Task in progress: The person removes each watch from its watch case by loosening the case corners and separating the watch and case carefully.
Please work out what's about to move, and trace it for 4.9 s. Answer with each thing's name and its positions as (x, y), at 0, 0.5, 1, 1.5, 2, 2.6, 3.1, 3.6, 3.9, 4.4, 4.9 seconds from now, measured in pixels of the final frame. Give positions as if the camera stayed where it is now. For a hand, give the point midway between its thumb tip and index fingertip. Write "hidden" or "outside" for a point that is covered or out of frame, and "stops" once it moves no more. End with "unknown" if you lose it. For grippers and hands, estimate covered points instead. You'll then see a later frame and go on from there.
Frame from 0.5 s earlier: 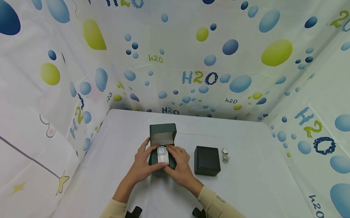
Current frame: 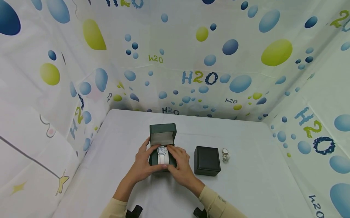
white square-faced wristwatch: (161, 153) (161, 153) (161, 152) (161, 152) (161, 152) (161, 151) (160, 151) (164, 154) (164, 156) (165, 158) (166, 160)
white watch cushion: (164, 157) (164, 157) (163, 157) (164, 156) (163, 156) (164, 155) (163, 155) (167, 157) (167, 159) (167, 161) (169, 163)
left hand: (159, 155) (159, 156) (159, 156) (159, 156) (159, 155) (159, 155) (159, 154) (162, 157) (162, 158) (163, 161) (165, 163)

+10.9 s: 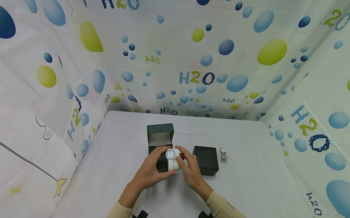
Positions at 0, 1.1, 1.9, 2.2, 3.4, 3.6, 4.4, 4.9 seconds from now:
white square-faced wristwatch: (171, 157) (169, 156) (171, 157) (171, 157) (169, 155) (169, 155) (165, 154) (163, 153)
left hand: (169, 160) (168, 160) (168, 161) (169, 161) (166, 157) (166, 157) (163, 156) (161, 155)

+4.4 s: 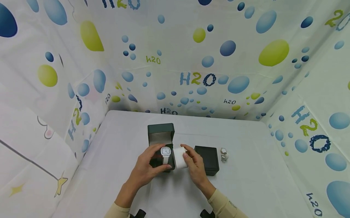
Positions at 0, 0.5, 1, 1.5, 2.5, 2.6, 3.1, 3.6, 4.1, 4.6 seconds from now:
white square-faced wristwatch: (166, 154) (163, 152) (162, 151) (157, 150) (155, 148) stops
white watch cushion: (180, 158) (177, 157) (172, 155) (169, 154) (164, 155) stops
left hand: (164, 156) (161, 155) (159, 154) (155, 152) (153, 151) stops
right hand: (178, 150) (175, 149) (171, 148) (169, 147) (162, 149) stops

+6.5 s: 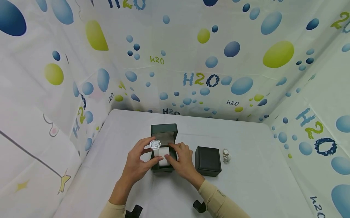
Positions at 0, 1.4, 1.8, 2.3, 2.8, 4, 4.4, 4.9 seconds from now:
white square-faced wristwatch: (155, 146) (156, 147) (162, 150) (166, 153) (167, 155) (185, 150) (190, 149) (197, 148)
left hand: (154, 149) (154, 149) (159, 152) (163, 154) (165, 153) stops
right hand: (162, 150) (161, 150) (163, 148) (167, 148) (162, 155) (178, 149) (184, 148) (191, 147)

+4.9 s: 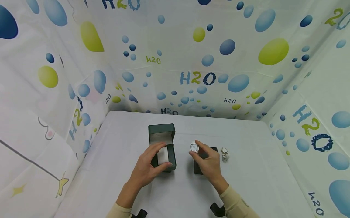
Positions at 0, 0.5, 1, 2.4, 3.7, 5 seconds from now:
white square-faced wristwatch: (195, 147) (204, 144) (214, 141) (234, 144) (235, 150) (235, 152)
right hand: (189, 147) (198, 143) (208, 140) (228, 142) (229, 147) (229, 149)

